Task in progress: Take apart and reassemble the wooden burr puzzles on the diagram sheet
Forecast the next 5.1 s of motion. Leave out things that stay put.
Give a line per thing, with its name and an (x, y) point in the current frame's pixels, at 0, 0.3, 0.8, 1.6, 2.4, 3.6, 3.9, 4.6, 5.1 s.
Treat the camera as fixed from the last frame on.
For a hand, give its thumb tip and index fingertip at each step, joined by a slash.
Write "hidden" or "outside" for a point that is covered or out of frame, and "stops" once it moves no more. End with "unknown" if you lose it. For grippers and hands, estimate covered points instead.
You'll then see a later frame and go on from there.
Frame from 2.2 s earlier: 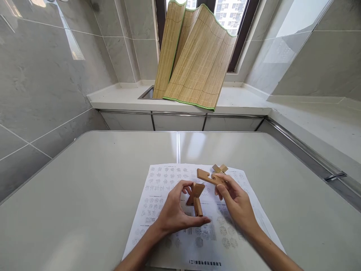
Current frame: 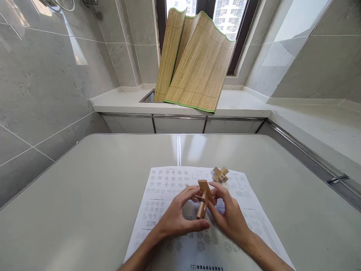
flat notched wooden puzzle slat: hidden (194, 191) (194, 191) (194, 191) (194, 191) (199, 196) (199, 199) stops
flat slotted wooden puzzle slat: (206, 192) (209, 189) (209, 191) (208, 188) (219, 180) (200, 188) (199, 190) stops
flat notched wooden puzzle slat: (202, 207) (203, 198) (201, 199) (202, 199) (209, 206) (201, 214) (199, 210) (197, 209) (197, 213)
left hand: (214, 229)/(211, 192) (204, 203)/(210, 205) (202, 201)/(197, 214) (204, 203)/(198, 214) (208, 214)/(200, 225) (195, 210)/(193, 211) (194, 208)/(192, 206) (193, 208)/(191, 206) (201, 221)/(199, 197)
right hand: (208, 199)/(207, 185) (212, 193)/(209, 189) (212, 197)/(203, 183) (214, 196)/(206, 183) (220, 186)/(216, 180) (210, 190)/(203, 186) (210, 192)/(201, 187) stops

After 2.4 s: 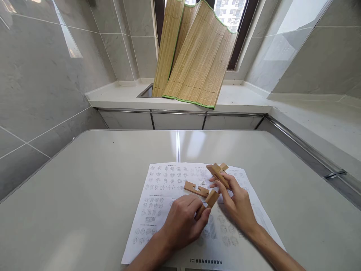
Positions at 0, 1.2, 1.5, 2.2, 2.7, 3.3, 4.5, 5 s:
flat notched wooden puzzle slat: (196, 189) (198, 193) (198, 196) (199, 196) (198, 198) (177, 180) (159, 172) (159, 172)
flat slotted wooden puzzle slat: (218, 176) (199, 184) (198, 186) (198, 188) (199, 189) (176, 173) (156, 166) (156, 166)
flat notched wooden puzzle slat: (208, 202) (200, 210) (198, 206) (196, 205) (196, 209) (178, 187) (163, 178) (163, 178)
small pale wooden burr puzzle: (222, 168) (222, 168) (222, 168) (222, 168) (222, 168) (222, 168) (218, 172) (197, 191)
left hand: (207, 210)/(199, 221) (194, 206)/(192, 207) (193, 204)/(190, 202) (192, 204)/(190, 202) (200, 217)/(198, 193) (183, 189)/(175, 171) (191, 195)/(194, 190) (202, 205)/(197, 182)
right hand: (219, 182)/(215, 176) (210, 186)/(202, 182) (209, 188)/(200, 183) (208, 189)/(199, 184) (207, 189)/(199, 184) (207, 191)/(201, 183) (222, 172)/(219, 173) (206, 193)/(198, 191)

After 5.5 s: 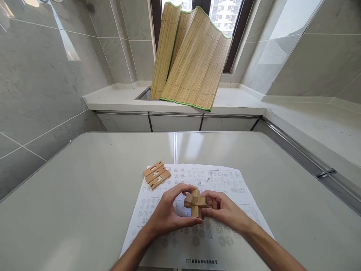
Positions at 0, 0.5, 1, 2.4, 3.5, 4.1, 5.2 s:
small pale wooden burr puzzle: (195, 202) (193, 198) (192, 195) (192, 196) (190, 195) (187, 199) (137, 201)
left hand: (203, 223)/(197, 191) (202, 214)/(194, 191) (199, 206)/(191, 185) (201, 210)/(193, 188) (190, 208)/(183, 192) (193, 213)/(191, 187) (146, 200)/(133, 184)
right hand: (200, 211)/(195, 205) (196, 201)/(196, 197) (199, 199)/(195, 190) (199, 199)/(194, 193) (202, 194)/(205, 195) (200, 210)/(193, 200) (203, 198)/(196, 194)

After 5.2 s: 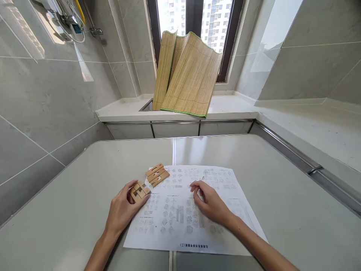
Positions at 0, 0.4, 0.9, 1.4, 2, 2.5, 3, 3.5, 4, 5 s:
flat notched wooden puzzle slat: (156, 175) (156, 175) (156, 175) (156, 175) (156, 175) (156, 175) (157, 175) (173, 179) (186, 187) (183, 186)
flat slotted wooden puzzle slat: (154, 169) (154, 169) (154, 169) (154, 169) (154, 169) (154, 169) (155, 170) (171, 173) (181, 180) (182, 175)
flat notched wooden puzzle slat: (160, 179) (160, 179) (160, 179) (160, 179) (160, 179) (160, 179) (160, 180) (177, 184) (193, 192) (198, 180)
small pale wooden burr puzzle: (139, 192) (143, 189) (141, 191) (140, 193) (141, 197) (140, 197) (145, 186) stops
left hand: (147, 194)/(137, 182) (150, 193)/(141, 181) (151, 194)/(140, 183) (150, 195)/(138, 184) (151, 198)/(139, 185) (149, 203)/(137, 191) (156, 185)/(150, 175) (178, 186)/(170, 177) (182, 184)/(177, 186) (178, 175)/(181, 179)
right hand: (196, 193)/(190, 190) (197, 193)/(191, 190) (195, 194)/(191, 192) (196, 194)/(191, 193) (196, 193)/(192, 192) (196, 193)/(191, 193) (196, 192)/(191, 192) (197, 190)/(192, 186) (190, 203)/(191, 178) (198, 187)/(197, 178)

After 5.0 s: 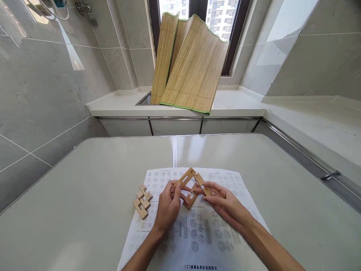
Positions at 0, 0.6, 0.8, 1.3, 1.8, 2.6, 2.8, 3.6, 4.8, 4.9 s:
flat slotted wooden puzzle slat: (185, 179) (189, 181) (191, 182) (192, 185) (190, 183) (196, 190) (198, 188) (203, 207) (196, 198) (196, 198)
flat notched wooden puzzle slat: (203, 186) (200, 195) (200, 194) (201, 195) (198, 193) (196, 195) (200, 194) (213, 218) (197, 213) (198, 215)
left hand: (182, 183)/(185, 186) (187, 189)/(190, 183) (188, 191)/(192, 183) (190, 194)/(194, 183) (184, 192)/(190, 181) (193, 199)/(198, 189) (194, 199)/(191, 184) (199, 199)/(203, 206) (191, 190)/(193, 199) (191, 191)/(193, 200)
right hand: (206, 197)/(203, 185) (202, 195)/(196, 188) (202, 195)/(197, 189) (203, 195)/(199, 191) (199, 197)/(191, 199) (198, 200)/(191, 204) (202, 195)/(199, 202) (204, 208)/(207, 228) (198, 204)/(203, 226) (197, 205)/(204, 227)

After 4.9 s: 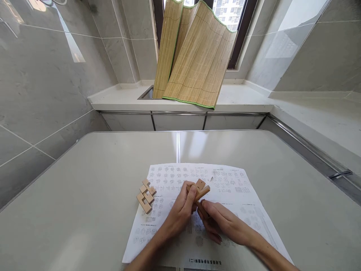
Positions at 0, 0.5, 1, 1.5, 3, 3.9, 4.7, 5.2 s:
flat notched wooden puzzle slat: (199, 185) (199, 185) (197, 189) (208, 180) (202, 191) stops
flat slotted wooden puzzle slat: (201, 193) (197, 191) (189, 184) (191, 186) (189, 188) (194, 191) stops
flat notched wooden puzzle slat: (202, 210) (203, 205) (195, 198) (196, 200) (199, 205) (198, 202) stops
left hand: (196, 186)/(198, 195) (193, 183)/(194, 194) (184, 177)/(185, 189) (186, 178)/(187, 190) (195, 185)/(195, 193) (192, 186)/(199, 181) (193, 182)/(204, 187) (192, 181)/(203, 186)
right hand: (202, 200)/(209, 223) (206, 195)/(209, 229) (193, 209)/(197, 180) (206, 187)/(211, 174) (204, 205)/(199, 186) (200, 208)/(198, 194) (200, 211)/(201, 190) (201, 208)/(202, 189)

